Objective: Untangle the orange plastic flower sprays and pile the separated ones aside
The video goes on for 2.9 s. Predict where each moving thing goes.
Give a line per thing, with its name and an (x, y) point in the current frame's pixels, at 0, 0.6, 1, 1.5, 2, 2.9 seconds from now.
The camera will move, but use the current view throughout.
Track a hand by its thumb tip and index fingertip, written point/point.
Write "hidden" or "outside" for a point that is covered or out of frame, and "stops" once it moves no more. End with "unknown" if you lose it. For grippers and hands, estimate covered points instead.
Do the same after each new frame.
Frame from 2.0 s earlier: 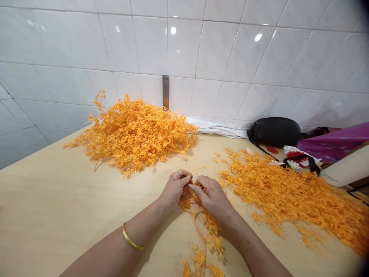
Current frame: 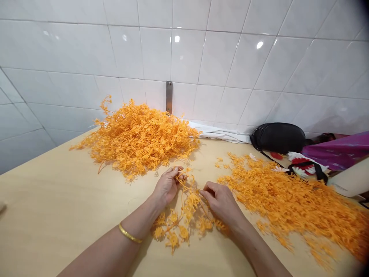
tangled bunch of orange plastic flower sprays: (187, 213) (189, 226) (192, 219) (218, 200) (203, 211) (192, 216)
left hand: (180, 167)/(181, 168) (193, 175)/(195, 181) (196, 171)/(197, 177) (186, 167)/(191, 182) (201, 181)/(199, 177) (189, 170)/(191, 175)
right hand: (204, 190)/(208, 200) (196, 187)/(193, 182) (207, 178)/(207, 185) (240, 169)/(241, 176) (220, 172)/(222, 178) unknown

